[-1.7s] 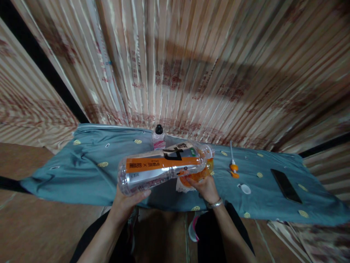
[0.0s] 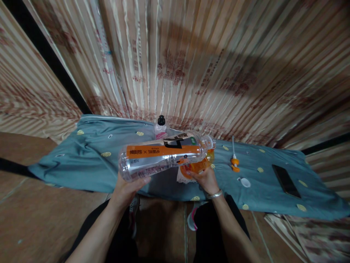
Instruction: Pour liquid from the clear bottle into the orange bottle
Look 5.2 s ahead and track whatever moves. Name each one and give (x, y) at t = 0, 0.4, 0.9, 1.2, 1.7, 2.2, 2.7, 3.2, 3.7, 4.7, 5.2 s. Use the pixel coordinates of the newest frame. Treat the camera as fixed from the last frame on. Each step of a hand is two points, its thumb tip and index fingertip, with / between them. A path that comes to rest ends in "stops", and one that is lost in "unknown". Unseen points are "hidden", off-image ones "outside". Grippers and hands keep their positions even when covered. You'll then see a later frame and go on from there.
left hand: (151, 174)/(141, 150) (152, 177)/(145, 157) (153, 178)/(145, 155) (152, 179)/(144, 158) (150, 176)/(142, 158) (150, 176)/(138, 151) (150, 174)/(141, 151) (150, 174)/(144, 152) (150, 177)/(144, 153) (149, 179)/(145, 157) unknown

